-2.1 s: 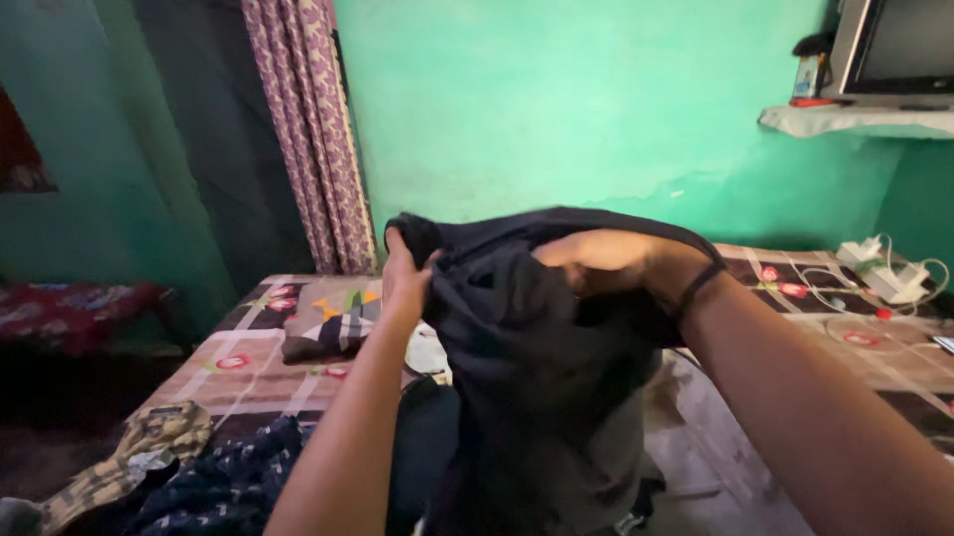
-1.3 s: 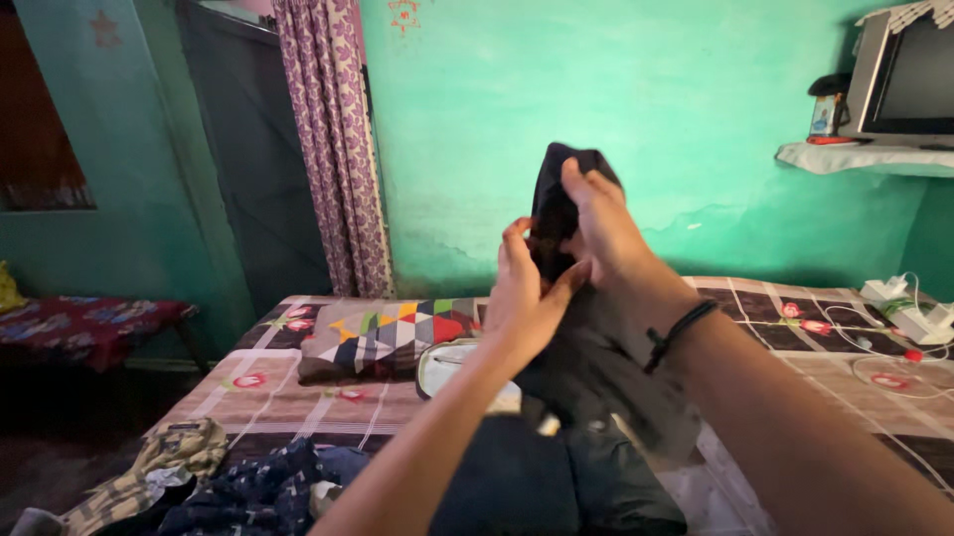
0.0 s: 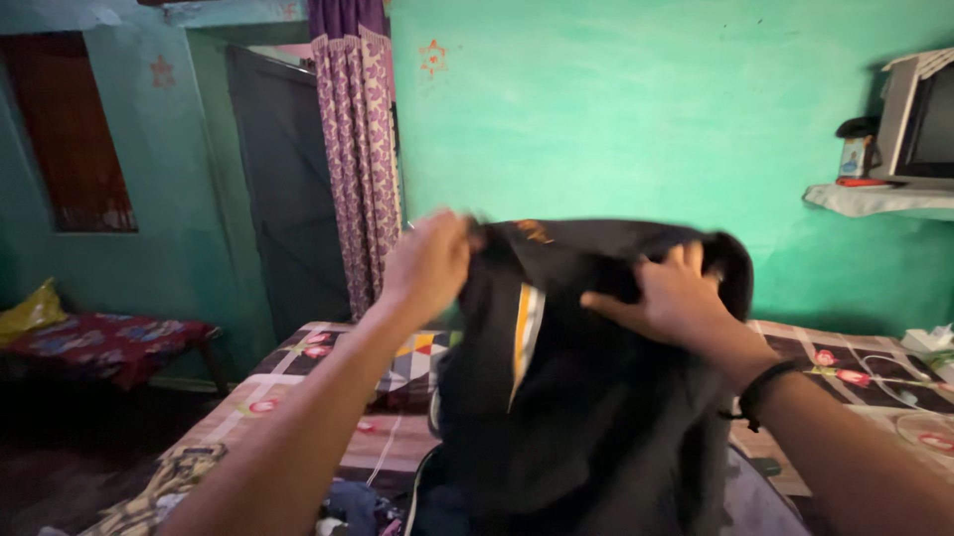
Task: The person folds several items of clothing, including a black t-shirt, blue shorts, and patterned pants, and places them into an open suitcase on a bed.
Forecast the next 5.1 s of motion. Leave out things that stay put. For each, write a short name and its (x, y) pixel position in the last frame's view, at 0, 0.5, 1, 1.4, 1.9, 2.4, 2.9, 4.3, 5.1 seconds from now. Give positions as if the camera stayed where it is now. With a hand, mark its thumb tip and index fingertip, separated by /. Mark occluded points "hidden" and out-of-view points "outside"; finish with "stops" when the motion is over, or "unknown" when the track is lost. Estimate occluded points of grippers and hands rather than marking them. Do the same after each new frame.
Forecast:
black polo t-shirt: (589, 380) (528, 373) (569, 350) (522, 387) (530, 383) (558, 410) (523, 413) (620, 371) (516, 366)
left hand: (463, 241)/(460, 235) (519, 193)/(496, 194) (511, 191)/(522, 207) (509, 195)/(514, 201) (538, 278)/(545, 207) (566, 315)/(566, 241) (451, 283)/(438, 288) (567, 246)/(560, 267) (508, 187)/(496, 150)
right hand: (592, 298)/(635, 264) (589, 273)/(596, 269) (588, 173)/(593, 167) (520, 220)/(529, 227) (531, 314)/(504, 323) (573, 337)/(551, 345) (578, 263)/(571, 269) (673, 171)/(648, 170) (576, 219)/(590, 210)

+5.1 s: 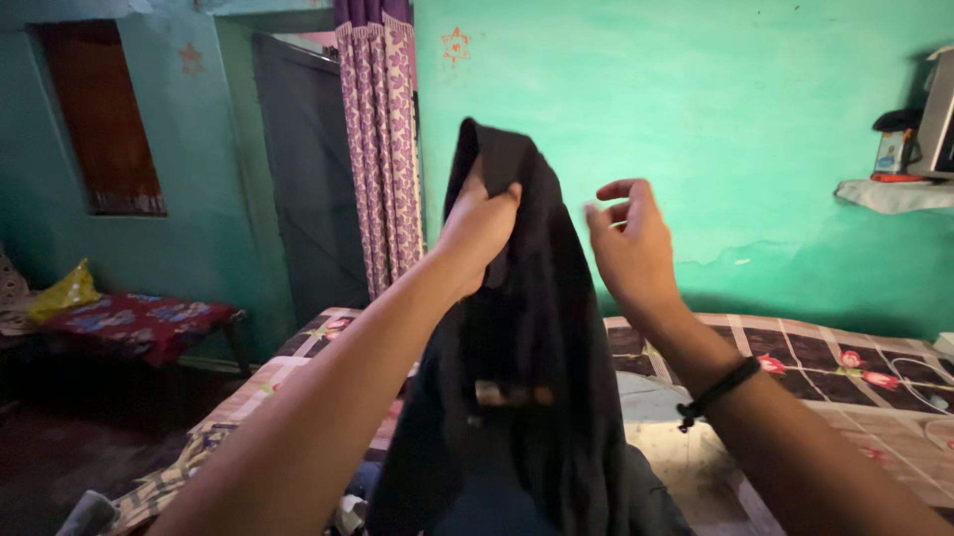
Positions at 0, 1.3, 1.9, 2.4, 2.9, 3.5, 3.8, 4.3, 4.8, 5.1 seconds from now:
black polo t-shirt: (529, 350) (562, 365) (559, 340) (558, 343) (599, 230) (563, 325) (584, 319) (617, 310) (635, 288) (609, 241)
left hand: (526, 174)/(514, 138) (567, 241)/(570, 204) (551, 199)/(556, 178) (528, 220)/(529, 201) (449, 90)/(410, 70) (596, 182)/(569, 150) (541, 258)/(528, 229) (510, 238)/(499, 228) (498, 144)/(482, 138) (453, 70)/(431, 46)
right hand: (593, 207)/(607, 198) (578, 362)/(581, 348) (592, 405)/(579, 391) (570, 344)/(561, 352) (715, 109)/(708, 111) (601, 237)/(588, 204) (620, 186)/(606, 190) (694, 143)/(666, 126) (720, 108)/(741, 116) (768, 45)/(805, 56)

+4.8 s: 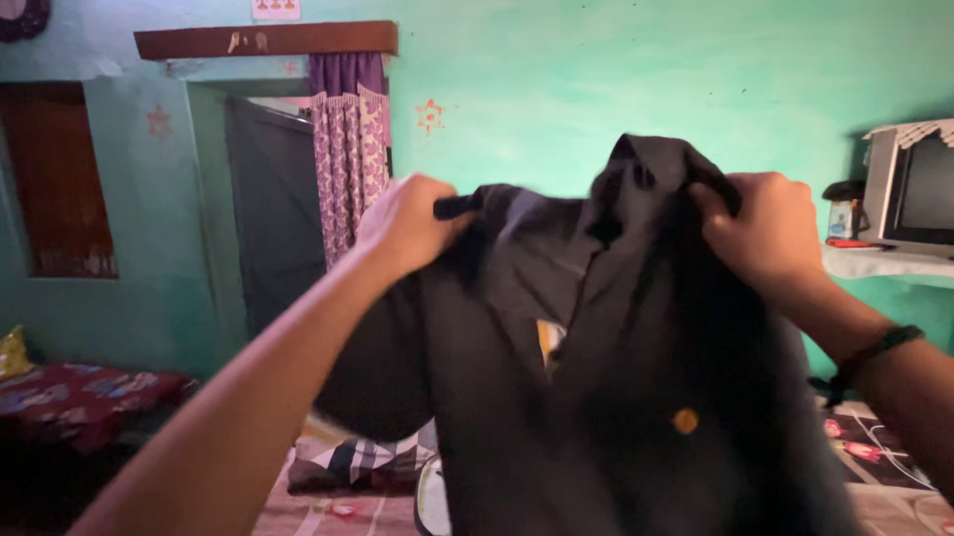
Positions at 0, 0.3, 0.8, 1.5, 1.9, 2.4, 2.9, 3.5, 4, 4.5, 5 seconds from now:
black polo t-shirt: (619, 372) (592, 328) (616, 388) (552, 384) (592, 398) (665, 375) (621, 427) (651, 448) (641, 346) (554, 477) (546, 508)
left hand: (472, 219)/(456, 211) (425, 148)/(402, 125) (443, 222)/(411, 212) (531, 226)/(549, 231) (567, 240)/(588, 251) (581, 414)/(574, 407) (457, 278)/(460, 294) (493, 209)/(518, 205) (478, 111)/(425, 103) (475, 341)/(434, 311) (464, 368)/(456, 383)
right hand: (696, 189)/(716, 196) (742, 137)/(777, 148) (692, 256)/(701, 247) (586, 264)/(619, 196) (593, 282)/(595, 300) (683, 177)/(656, 199) (745, 292)/(694, 243) (752, 338)/(733, 360) (840, 183)/(848, 186) (700, 366)/(688, 333) (640, 402)/(630, 395)

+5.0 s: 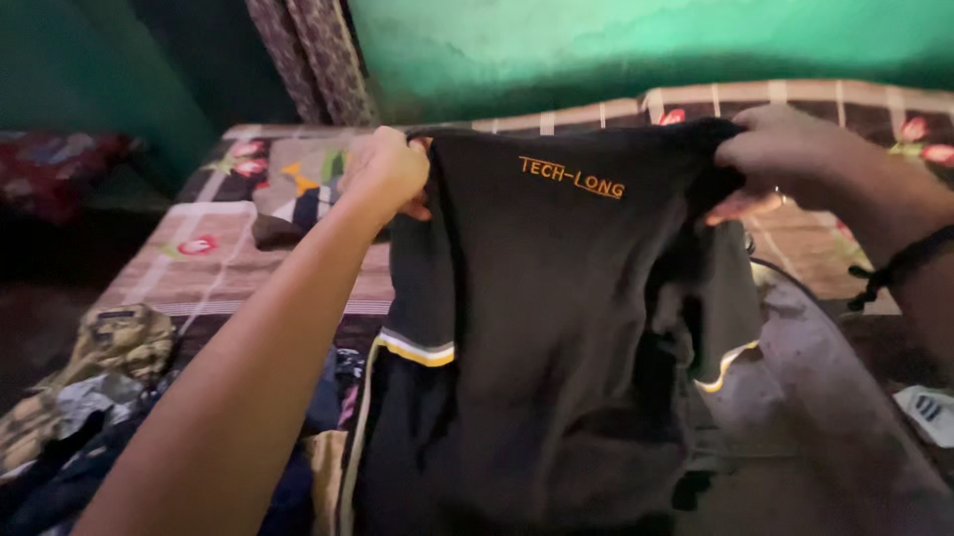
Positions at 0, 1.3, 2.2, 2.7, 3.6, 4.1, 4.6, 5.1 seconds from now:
black polo t-shirt: (559, 328) (538, 430) (550, 431) (566, 449) (558, 428) (544, 418) (548, 354) (548, 357)
left hand: (424, 139)/(418, 165) (426, 374)/(370, 382) (392, 405)/(374, 407) (418, 445)/(391, 403) (406, 477)/(377, 439) (489, 380)/(471, 333) (476, 333)/(460, 320) (482, 332)/(462, 298)
right hand: (722, 169)/(702, 158) (653, 380)/(675, 387) (746, 389)/(725, 408) (753, 460)/(727, 449) (742, 509)/(761, 508) (590, 359)/(599, 324) (606, 288)/(630, 276) (635, 257)/(651, 242)

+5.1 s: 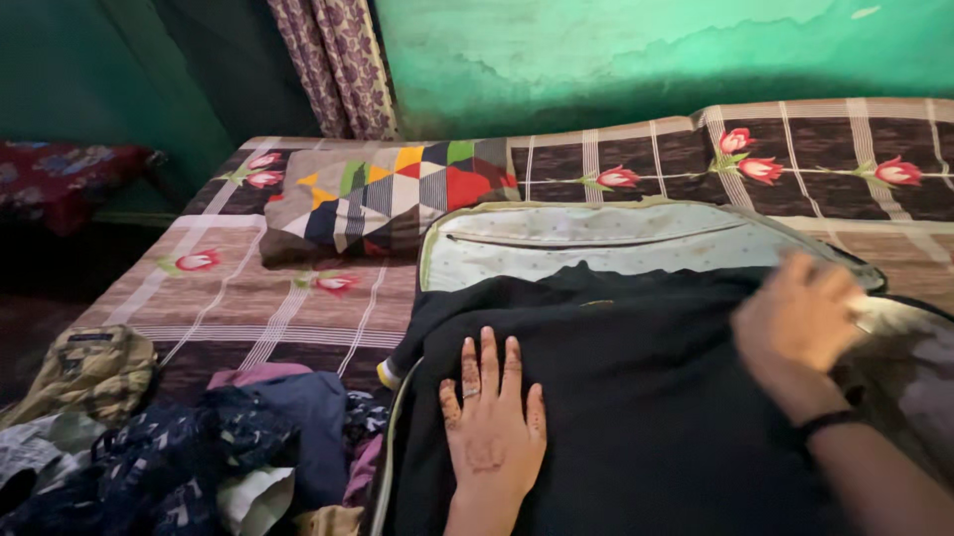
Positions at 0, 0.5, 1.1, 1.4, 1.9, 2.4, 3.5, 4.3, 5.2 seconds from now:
black polo t-shirt: (634, 432) (648, 419) (673, 431) (680, 430) (696, 455) (733, 534) outside outside (690, 453)
left hand: (537, 391)/(509, 340) (563, 403)/(521, 341) (521, 353)/(492, 320) (540, 425)/(496, 383) (611, 492)/(572, 418) outside/(548, 461) outside outside outside
right hand: (752, 289)/(779, 268) (427, 342)/(437, 325) (598, 244)/(603, 252) (557, 297)/(591, 268) (593, 280)/(621, 266) (579, 417)/(573, 384) outside outside (618, 390)/(636, 388)

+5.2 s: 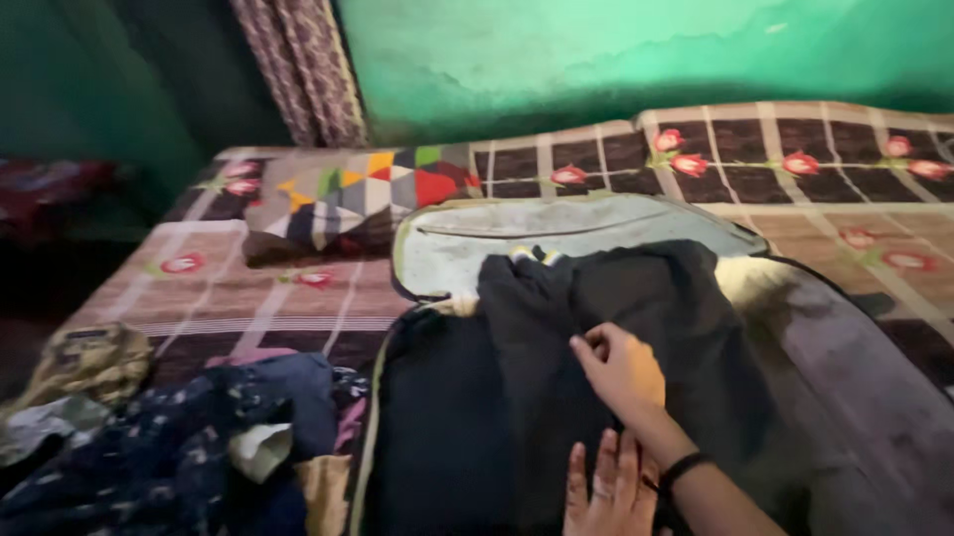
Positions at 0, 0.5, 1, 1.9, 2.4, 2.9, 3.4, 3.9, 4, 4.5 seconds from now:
black polo t-shirt: (634, 387) (660, 414) (707, 446) (644, 437) (632, 427) (629, 433) (616, 352) (613, 384) (616, 388) (649, 405)
left hand: (661, 493)/(646, 454) (707, 523)/(676, 449) (844, 492)/(798, 478) (616, 329)/(614, 345) (637, 347)/(609, 323) (543, 391)/(487, 397) (516, 243)/(520, 243) (486, 343)/(504, 383) (522, 369)/(507, 415) (592, 435)/(578, 356)
right hand: (577, 342)/(591, 343) (767, 393)/(768, 404) (836, 517)/(786, 456) outside outside (702, 416)/(729, 404) (684, 226)/(662, 228) (668, 355)/(686, 372) (668, 397)/(714, 414) (699, 362)/(682, 337)

